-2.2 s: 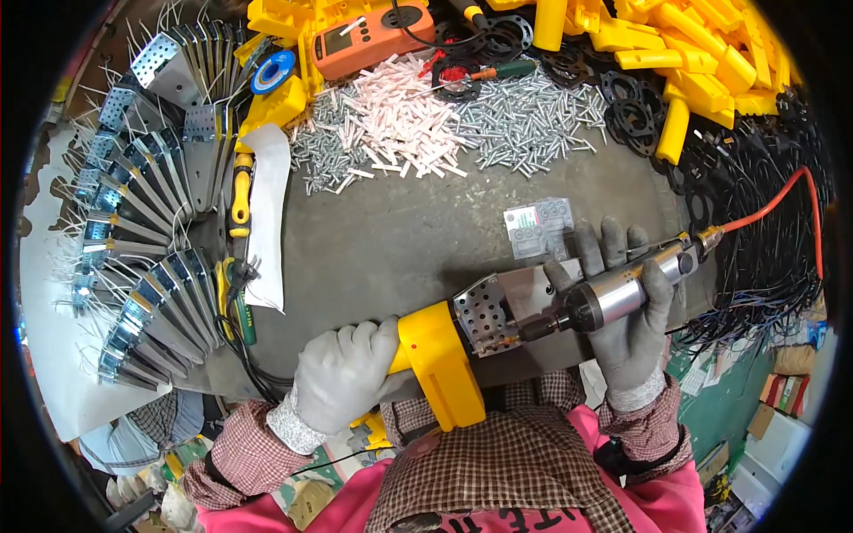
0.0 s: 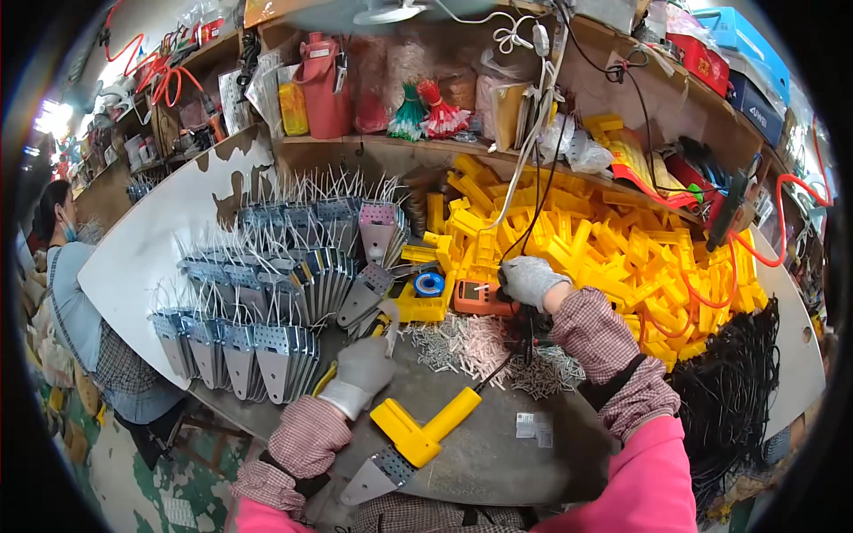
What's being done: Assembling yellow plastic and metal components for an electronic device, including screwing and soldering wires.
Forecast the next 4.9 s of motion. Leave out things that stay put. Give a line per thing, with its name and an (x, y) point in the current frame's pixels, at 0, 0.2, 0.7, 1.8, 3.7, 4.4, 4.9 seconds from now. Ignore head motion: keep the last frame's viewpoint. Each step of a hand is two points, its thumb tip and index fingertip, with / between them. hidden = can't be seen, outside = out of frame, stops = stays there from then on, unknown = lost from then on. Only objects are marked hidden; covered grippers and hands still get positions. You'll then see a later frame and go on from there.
sheet of green round stickers: (389, 324) (383, 331) (391, 357) (349, 328) stops
metal heating plate with wires: hidden hidden hidden hidden (349, 419) (496, 443) (496, 443)
left hand: (392, 362)/(380, 351) (381, 338)/(384, 318) (390, 332)/(398, 320) (408, 521)/(413, 480) (297, 384)/(308, 357) (450, 463)/(461, 404) (441, 456)/(451, 394)
right hand: (503, 288)/(506, 280) (505, 285)/(505, 281) (403, 336)/(413, 319) (461, 332)/(441, 319) (404, 497)/(395, 487) (518, 366)/(519, 350) (529, 337)/(529, 339)

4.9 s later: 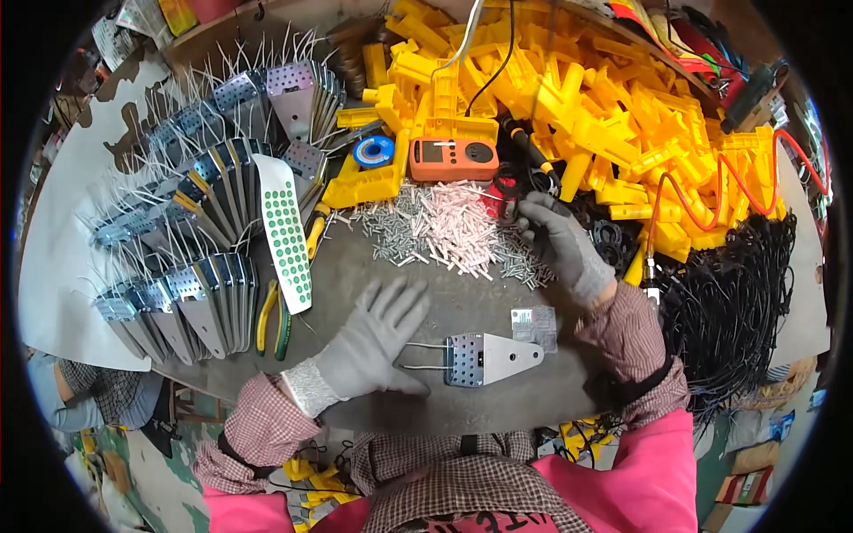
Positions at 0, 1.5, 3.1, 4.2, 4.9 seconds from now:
metal heating plate with wires: (490, 360) (489, 367) (483, 343) (483, 343) (475, 363)
yellow plastic handle shell: hidden (612, 139) hidden hidden (413, 387)
left hand: (426, 378)/(425, 296) (446, 398)/(457, 334) (408, 405)/(434, 337) (408, 418)/(433, 360) (421, 435)/(449, 370)
right hand: (518, 212)/(518, 214) (611, 156)/(609, 109) (519, 227)/(519, 214) (717, 266)/(713, 268) (461, 359)/(461, 351)

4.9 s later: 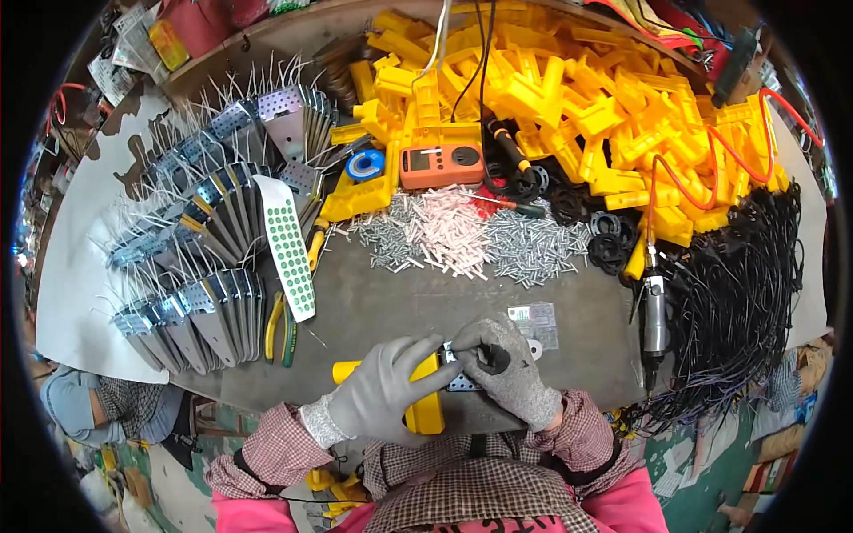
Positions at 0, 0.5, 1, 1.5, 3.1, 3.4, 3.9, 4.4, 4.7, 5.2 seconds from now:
silver pneumatic screwdriver: (654, 317) (654, 317) (654, 317) (654, 317) (645, 300) (665, 312) (564, 318) (558, 320) (575, 334) (566, 338)
metal heating plate with wires: (480, 362) (478, 366) (490, 359) (488, 357) (481, 359) (499, 360) (487, 366) (483, 367) (485, 356) (484, 356)
yellow plastic handle shell: (416, 386) (420, 390) (424, 389) (424, 388) (420, 397) (430, 397) (427, 398) (429, 399) stops
left hand: (426, 434)/(449, 369) (435, 443)/(456, 375) (435, 429)/(457, 377) (433, 427)/(457, 374) (437, 440)/(454, 383) (448, 437)/(468, 378) (441, 440)/(464, 384) (440, 443)/(466, 385) (445, 435)/(460, 360) (448, 434)/(457, 362)
right hand: (462, 357)/(461, 350) (466, 366)/(457, 354) (534, 260)/(538, 238) (519, 252)/(520, 234) (596, 340)/(617, 300) (655, 317)/(669, 288) (580, 297)/(565, 279) (574, 298)/(562, 281) (589, 315)/(591, 290) (583, 318)/(580, 297)

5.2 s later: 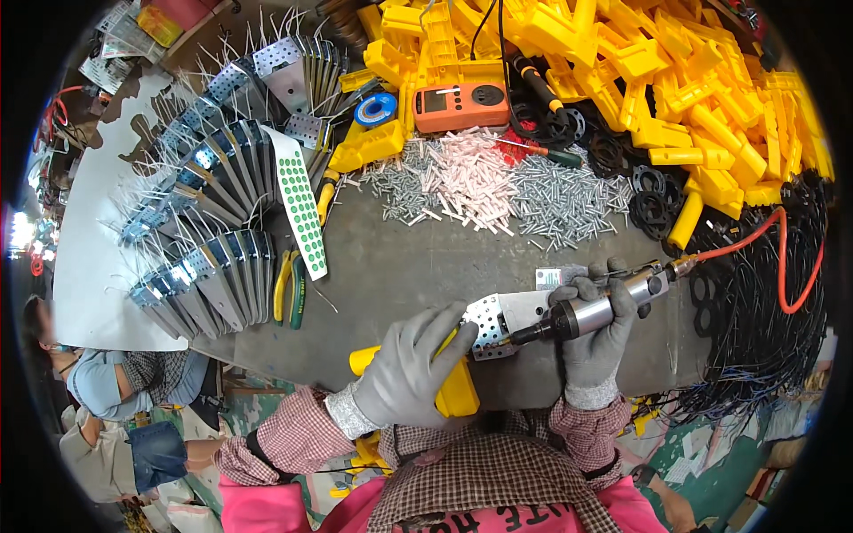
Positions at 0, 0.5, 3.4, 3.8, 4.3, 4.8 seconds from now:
silver pneumatic screwdriver: (597, 310) (690, 243) hidden hidden hidden hidden
metal heating plate with wires: (507, 321) (481, 329) (389, 303) (382, 305) stops
yellow plastic handle shell: (446, 370) (461, 386) (438, 310) stops
left hand: (460, 406)/(472, 328) (510, 321)/(479, 300) (415, 242)/(415, 233) (404, 249)/(403, 240) stops
right hand: (618, 288)/(617, 262) (691, 242)/(694, 230) unknown

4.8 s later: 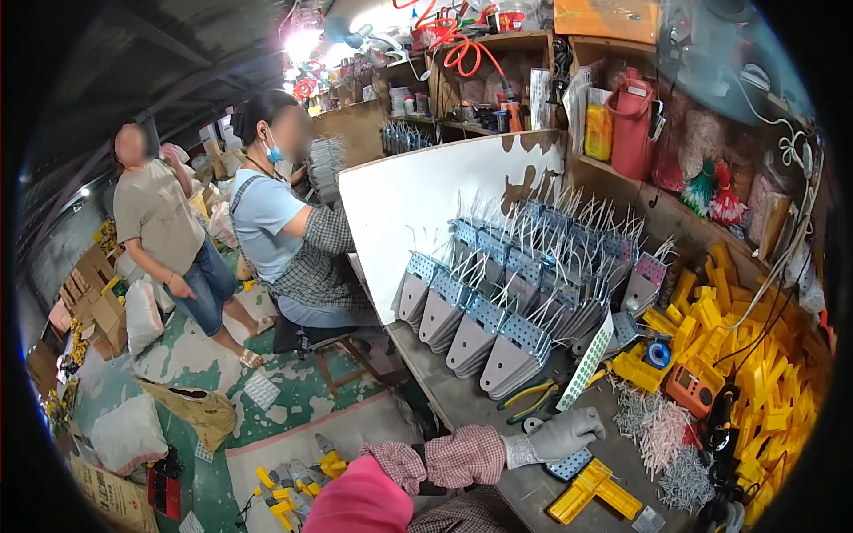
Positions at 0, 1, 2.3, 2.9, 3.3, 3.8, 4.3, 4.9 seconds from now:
metal heating plate with wires: (562, 458) hidden (564, 497) stops
left hand: (592, 438)/(597, 435) (571, 431)/(576, 434) (634, 478)/(643, 473) (616, 479)/(625, 473) (612, 478)/(626, 475) (617, 481)/(630, 476) (630, 447)/(635, 442) (618, 475)/(627, 472)
right hand: (715, 523)/(729, 503) outside (632, 494)/(639, 483) (622, 502)/(630, 496) (610, 510)/(627, 491) (625, 495)/(628, 480) (635, 491)/(630, 484) (623, 499)/(623, 500)

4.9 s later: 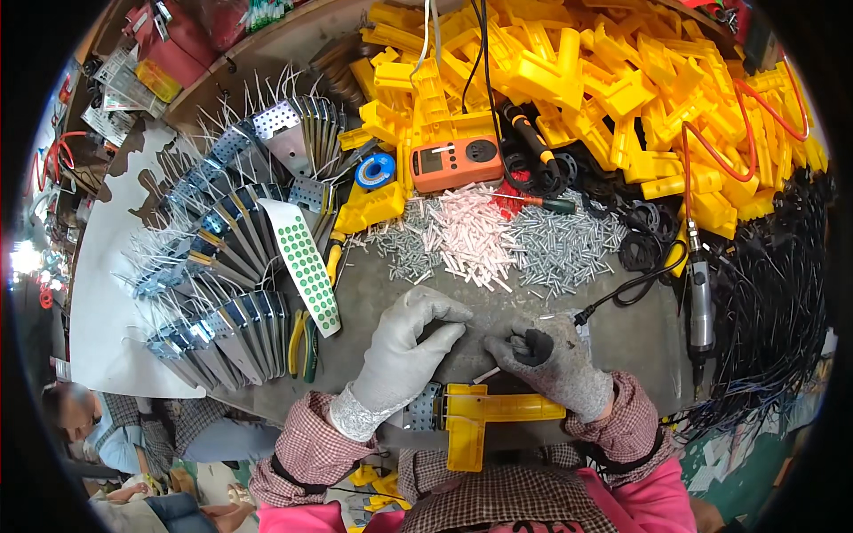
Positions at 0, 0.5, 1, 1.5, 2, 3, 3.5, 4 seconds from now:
black power cord with plug: (600, 304) hidden hidden hidden (613, 307) (635, 276) (609, 289) (622, 289)
left hand: (455, 330)/(461, 320) (490, 339)/(495, 323) (518, 306)/(524, 290) (512, 293)/(512, 281) (500, 320)/(483, 305) (537, 334)/(527, 336) (490, 273)/(469, 272) (498, 248)/(495, 257)
right hand: (493, 345)/(498, 341) (523, 331)/(531, 310) (532, 307)/(526, 272) (532, 318)/(529, 278) (515, 331)/(511, 315) (536, 332)/(529, 318) (526, 309)/(511, 302) (536, 293)/(512, 289)

